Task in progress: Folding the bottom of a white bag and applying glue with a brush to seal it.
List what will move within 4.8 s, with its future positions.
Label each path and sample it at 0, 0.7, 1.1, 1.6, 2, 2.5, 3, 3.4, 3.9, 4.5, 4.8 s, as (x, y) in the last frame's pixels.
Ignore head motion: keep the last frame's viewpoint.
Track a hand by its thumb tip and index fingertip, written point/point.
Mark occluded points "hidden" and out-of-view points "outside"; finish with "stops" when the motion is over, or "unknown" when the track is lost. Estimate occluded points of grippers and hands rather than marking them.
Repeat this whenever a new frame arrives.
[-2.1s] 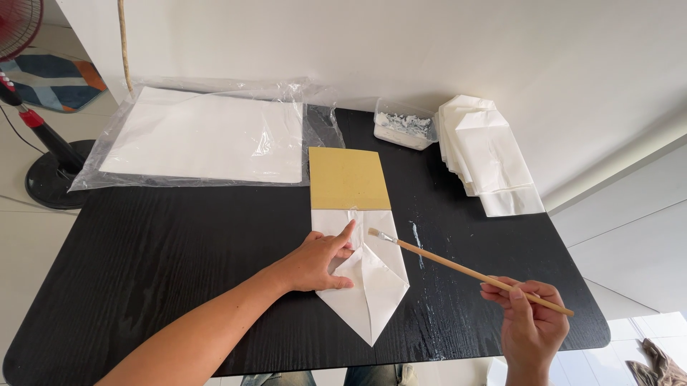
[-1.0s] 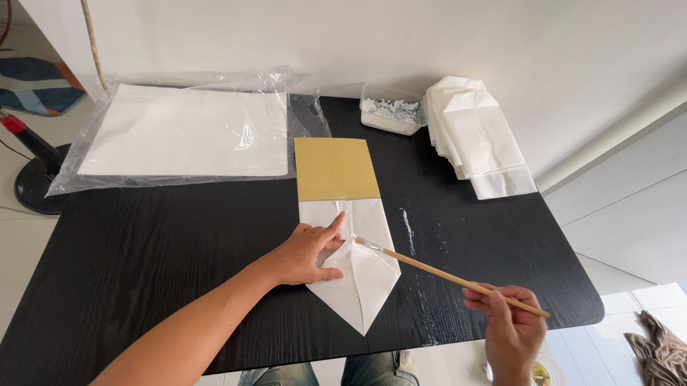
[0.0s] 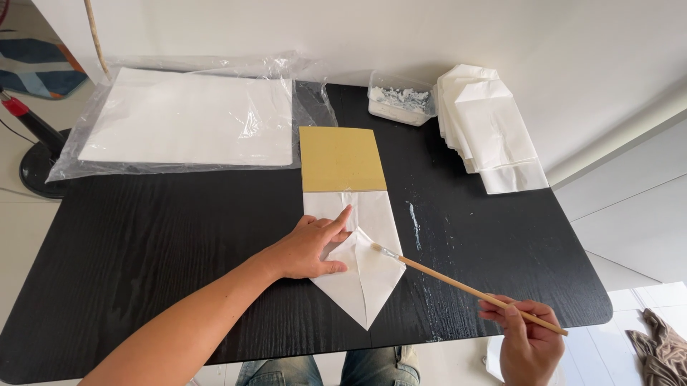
wooden glue brush: (469, 289) (471, 280) (464, 281) (468, 284) (438, 274) (466, 276) (453, 269) (462, 270) (498, 264) (452, 120) (448, 121)
right hand: (510, 303)/(509, 306) (511, 290)/(510, 293) (504, 291)/(507, 292) (508, 295)/(512, 298) (477, 281)/(478, 281) (514, 288)/(513, 286) (497, 277)/(495, 276) (506, 279)/(505, 279) (542, 276)/(547, 273) (460, 125)/(462, 120) (448, 124)/(478, 106)

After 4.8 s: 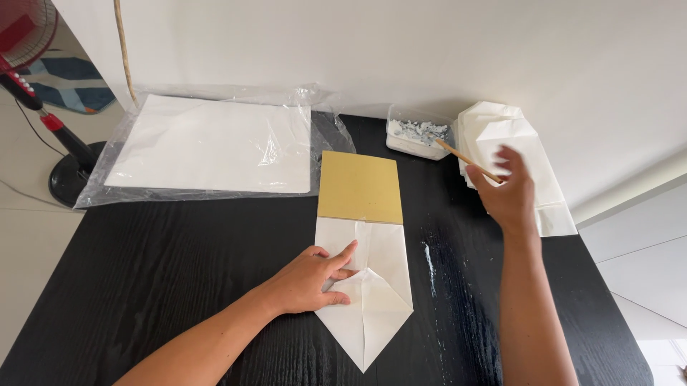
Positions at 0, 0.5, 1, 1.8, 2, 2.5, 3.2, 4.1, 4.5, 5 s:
white paper bag with yellow card insert: (362, 254) (362, 254) (359, 254) (359, 256) (360, 255) (357, 257) (355, 278) (355, 294) (353, 288) (346, 262)
left hand: (349, 302)/(355, 245) (350, 300)/(353, 244) (349, 301)/(357, 266) (355, 299)/(356, 294) (354, 309)/(354, 296) (366, 385)/(365, 317) outside outside/(350, 364) (358, 367)/(336, 303) (354, 330)/(350, 266)
right hand: (467, 166)/(500, 148) (394, 291)/(386, 264) (389, 293)/(381, 285) (367, 294)/(383, 282) (363, 305)/(384, 284) (368, 363)/(379, 301) outside/(367, 381) outside (361, 373)/(378, 357) (456, 253)/(477, 246)

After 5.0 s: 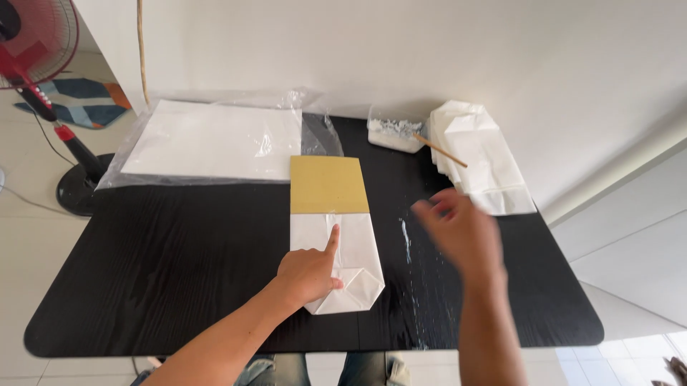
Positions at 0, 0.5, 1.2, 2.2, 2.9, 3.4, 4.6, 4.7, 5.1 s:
wooden glue brush: (437, 149) (440, 142) (421, 132) (421, 131) (423, 131) (473, 122) (461, 306) (455, 306) (459, 322)
white paper bag with yellow card insert: (334, 236) (337, 221) stops
left hand: (339, 283)/(336, 232) (346, 255)/(335, 209) (349, 283)/(339, 217) (348, 282)/(338, 217) (346, 285)/(338, 217) (325, 301)/(335, 218) (344, 310)/(329, 258) (346, 312)/(327, 259) (347, 316)/(327, 260)
right hand: (417, 206)/(437, 205) (453, 145)/(460, 140) (435, 125)/(429, 130) (435, 125)/(431, 128) (438, 125)/(434, 128) (521, 113)/(499, 122) (499, 303)/(483, 308) (492, 303)/(477, 308) (495, 314)/(478, 319)

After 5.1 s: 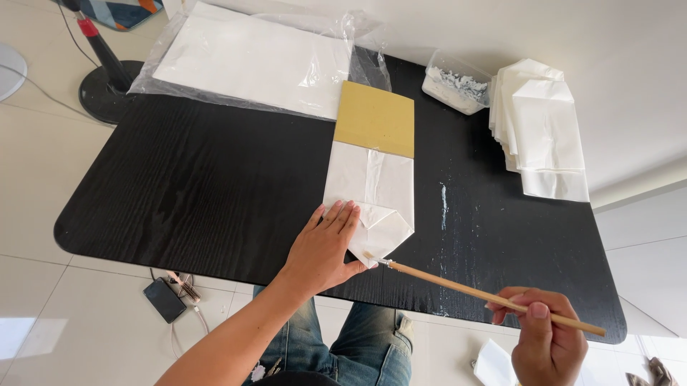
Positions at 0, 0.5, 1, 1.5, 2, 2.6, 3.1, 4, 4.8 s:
wooden glue brush: (485, 296) (505, 309) (479, 287) (494, 306) (493, 289) (494, 302) (494, 274) (483, 256) (448, 240)
right hand: (537, 299)/(513, 299) (566, 316)/(538, 316) (532, 294)/(509, 295) (553, 310)/(525, 313) (551, 297)/(527, 297) (547, 305)/(522, 309) (556, 278)/(532, 282) (539, 245)/(521, 256) (502, 226)/(486, 237)

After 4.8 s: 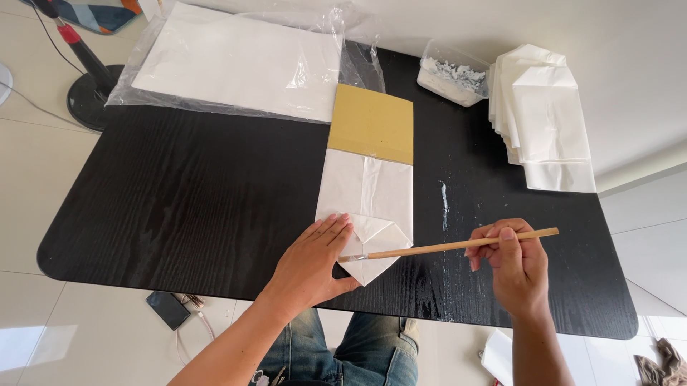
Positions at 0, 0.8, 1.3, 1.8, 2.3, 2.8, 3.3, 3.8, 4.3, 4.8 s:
wooden glue brush: (449, 246) (448, 246) (460, 253) (495, 260) (494, 259) (486, 266) (475, 264) (474, 267) stops
left hand: (358, 283)/(351, 224) (356, 286)/(349, 229) (362, 285)/(350, 224) (368, 289)/(350, 223) stops
right hand: (506, 230)/(489, 241) (508, 230)/(489, 239) (555, 246)/(538, 263) (513, 239)/(496, 250) (561, 249)/(541, 255) (542, 253)/(527, 272) (530, 249)/(512, 261) (532, 249)/(513, 262) (535, 251)/(517, 270) (536, 252)/(518, 265)

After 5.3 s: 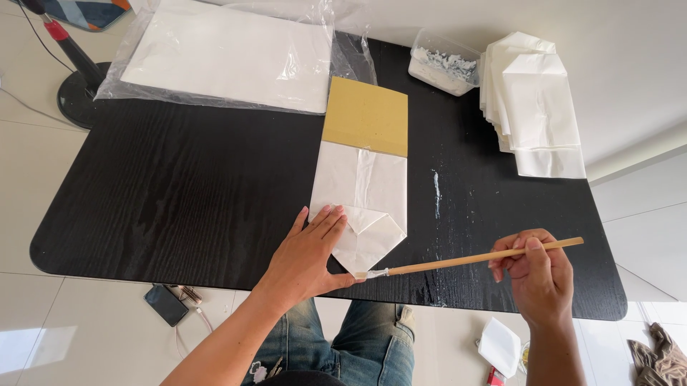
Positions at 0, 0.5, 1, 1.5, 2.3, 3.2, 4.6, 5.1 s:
wooden glue brush: (470, 259) (557, 167) (494, 90) stops
white paper bag with yellow card insert: (362, 178) (364, 174) (364, 170) (363, 171) (358, 202) (358, 197) (351, 210) (352, 211)
left hand: (363, 280)/(345, 216) (357, 255)/(344, 219) (357, 246)/(351, 204) (360, 227)/(357, 221) (362, 267)/(349, 228) (380, 279)/(333, 200) (355, 186)/(350, 188) (355, 187)/(350, 186)
right hand: (532, 241)/(514, 253) (624, 195)/(595, 187) (503, 94)/(500, 91) (472, 146)/(515, 139) (368, 287)/(358, 269) (368, 188)/(378, 179) (365, 196)/(363, 189) (357, 197)/(361, 188)

